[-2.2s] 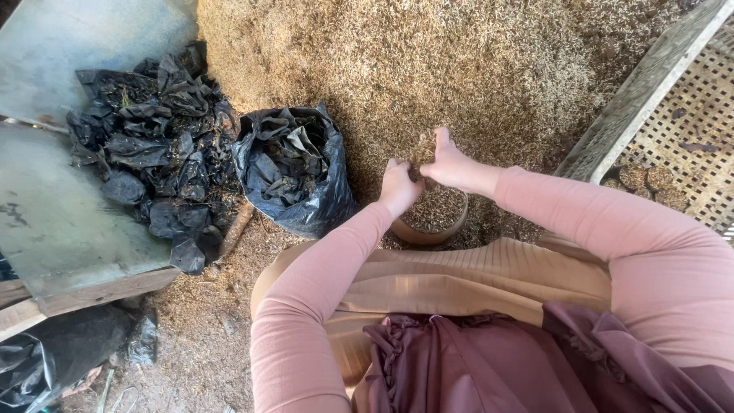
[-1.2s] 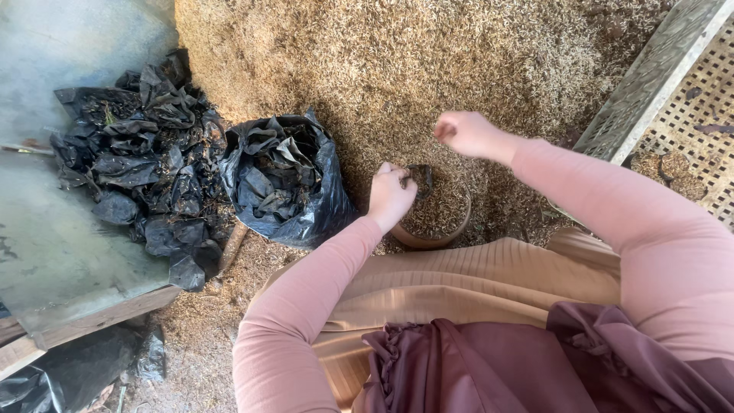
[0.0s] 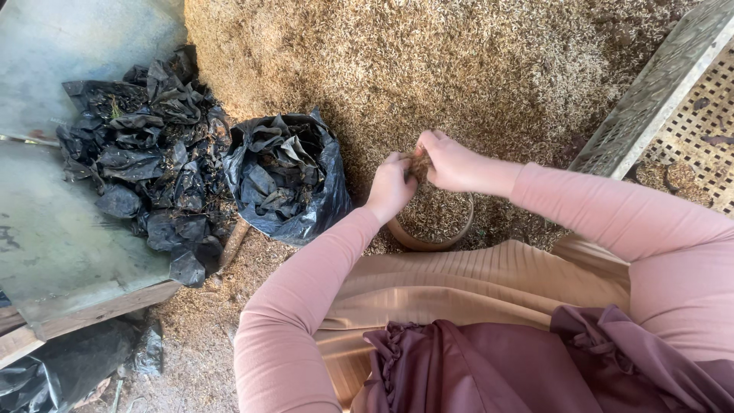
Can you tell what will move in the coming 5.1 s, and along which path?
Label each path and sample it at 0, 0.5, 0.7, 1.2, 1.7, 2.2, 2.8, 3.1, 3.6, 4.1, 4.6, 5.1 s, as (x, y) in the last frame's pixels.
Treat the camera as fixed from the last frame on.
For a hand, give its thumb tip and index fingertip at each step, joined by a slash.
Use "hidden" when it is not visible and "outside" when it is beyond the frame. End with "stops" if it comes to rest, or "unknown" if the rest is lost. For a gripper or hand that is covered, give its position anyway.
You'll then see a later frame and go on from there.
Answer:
small black plastic seedling bag: (417, 172) (416, 178) (413, 180) (431, 180) (418, 178) (415, 183) (417, 178) (426, 174) (425, 178) (413, 181) (414, 184) (411, 186)
left hand: (411, 179)/(415, 164) (413, 186)/(416, 172) (399, 178)/(399, 173) (418, 181)/(423, 175) (413, 181)/(411, 165) (409, 188)/(411, 166) (409, 184)/(415, 168) (411, 199)/(418, 187) (414, 199)/(416, 190) (403, 180)/(397, 177) stops
right hand: (430, 170)/(423, 156) (446, 174)/(431, 181) (459, 143)/(448, 143) (456, 152)/(451, 142) (434, 172)/(429, 159) (444, 182)/(425, 184) (449, 166)/(429, 176) (465, 144)/(472, 129) (461, 152)/(451, 140) (426, 180)/(412, 171) (421, 180)/(412, 176) (424, 186)/(417, 184)

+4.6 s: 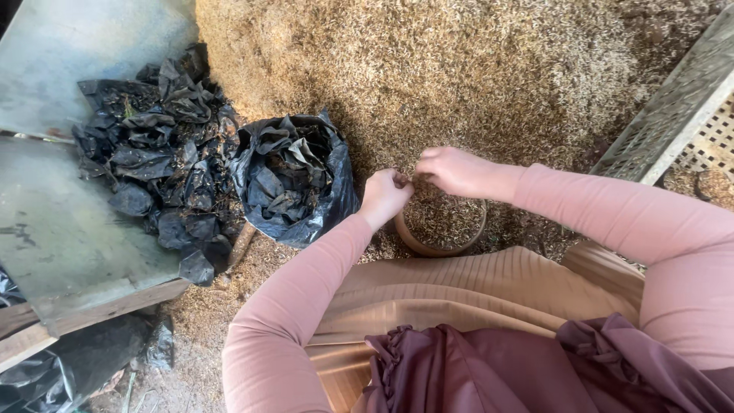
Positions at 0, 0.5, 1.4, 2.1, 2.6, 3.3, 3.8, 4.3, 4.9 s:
left hand: (410, 186)/(405, 184) (410, 187)/(405, 184) (422, 202)/(423, 198) (409, 178)/(405, 176) (410, 178)/(405, 177) (402, 196)/(410, 185) (391, 184)/(396, 179) (417, 206)/(424, 194) (405, 180)/(405, 175)
right hand: (428, 183)/(419, 179) (431, 189)/(423, 187) (467, 171)/(464, 163) (436, 189)/(421, 186) (431, 192)/(417, 185) (432, 196)/(423, 188) (454, 153)/(445, 151) (471, 179)/(465, 173) (427, 191)/(414, 186)

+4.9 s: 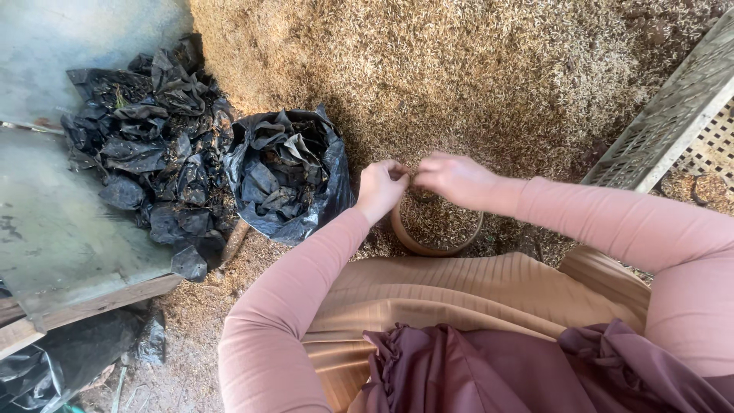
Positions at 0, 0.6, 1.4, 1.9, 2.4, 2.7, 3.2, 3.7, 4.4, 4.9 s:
small black plastic seedling bag: (417, 187) (416, 181) (431, 175) (429, 190) (417, 184) (415, 181) (418, 184) (420, 181) (429, 174) (428, 175)
left hand: (406, 176)/(406, 171) (409, 176)/(404, 173) (417, 177)/(415, 170) (415, 204)/(424, 194) (404, 175)/(400, 164) (406, 170)/(405, 165) (407, 174)/(403, 169) (420, 171)/(408, 168) (418, 162)/(412, 160) (414, 166)/(407, 158)
right hand: (429, 188)/(416, 183) (425, 188)/(418, 180) (461, 144)/(458, 144) (487, 183)/(476, 176) (423, 176)/(409, 171) (434, 185)/(414, 181) (428, 178)/(418, 175) (429, 177)/(422, 175) (427, 168)/(421, 160) (433, 166)/(432, 161)

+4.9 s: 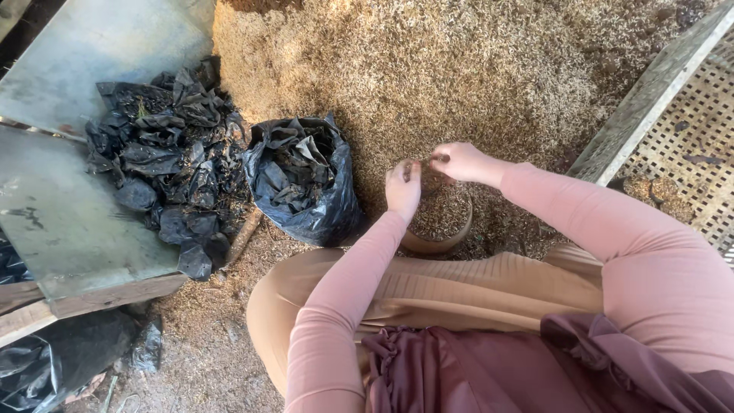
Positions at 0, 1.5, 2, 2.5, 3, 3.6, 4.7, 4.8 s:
left hand: (416, 168)/(409, 162) (419, 172)/(414, 165) (417, 169)/(417, 162) (419, 169)/(416, 163) (401, 164)/(402, 153) (412, 169)/(410, 169) stops
right hand: (433, 167)/(431, 165) (433, 165)/(432, 172) (428, 172)/(424, 161) (431, 173)/(426, 161) (475, 185)/(469, 171) (457, 181)/(456, 168) (437, 178)/(423, 173) (434, 174)/(422, 171)

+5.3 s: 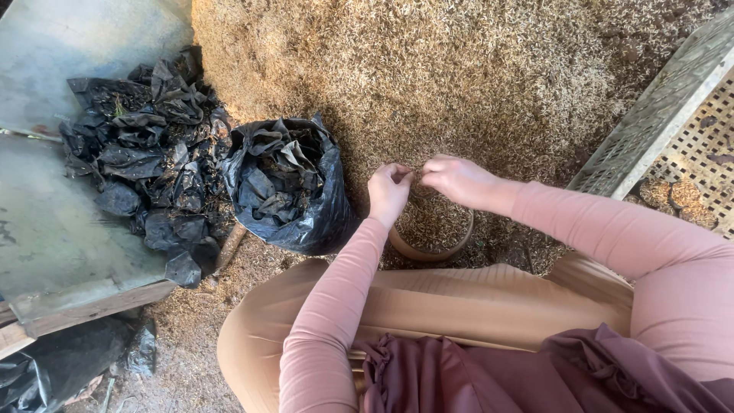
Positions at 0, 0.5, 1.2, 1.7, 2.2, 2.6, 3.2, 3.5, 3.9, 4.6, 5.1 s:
small black plastic seedling bag: (420, 185) (425, 180) (426, 182) (467, 128) outside (683, 156) (668, 159) (668, 159) hidden hidden hidden
left hand: (413, 174)/(409, 172) (414, 177)/(411, 172) (413, 176)/(404, 173) (457, 125)/(452, 109) (548, 175)/(538, 175) (539, 186)/(528, 188) (503, 160)/(493, 160) (387, 132)/(373, 139) (317, 139)/(322, 135) (256, 167)/(256, 166) (336, 150)/(334, 153)
right hand: (431, 186)/(422, 184) (424, 166)/(420, 164) (423, 175)/(418, 162) (475, 128)/(459, 114) outside (686, 158)/(683, 144) (693, 140)/(699, 134) (693, 113)/(697, 103) (521, 200)/(521, 181) (480, 238)/(474, 215) (373, 207)/(372, 165)

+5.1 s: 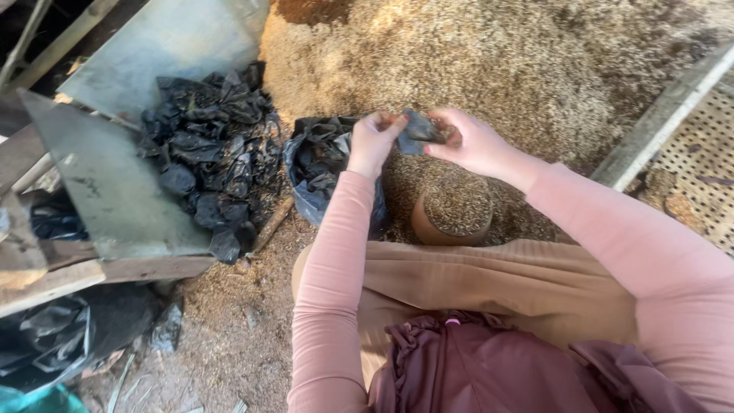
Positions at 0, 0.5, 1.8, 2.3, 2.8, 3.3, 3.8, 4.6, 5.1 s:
small black plastic seedling bag: (416, 132) (469, 139) (461, 133) (464, 172) (461, 171) (454, 173) (445, 170) (451, 178) (441, 173)
left hand: (405, 117)/(401, 121) (282, 110)/(241, 103) (447, 134)/(442, 133) (448, 175)/(456, 171) (450, 177)/(453, 175) (448, 173)/(454, 169) (445, 178)/(441, 168) (440, 175)/(444, 166) (438, 177)/(440, 164)
right hand: (432, 152)/(433, 126) (476, 137)/(472, 132) (478, 131)/(477, 127) (466, 168)/(466, 169) (484, 145)/(497, 130) (471, 151)/(468, 140) (462, 172)/(449, 163) (462, 150)/(457, 152) (461, 183)/(449, 177)

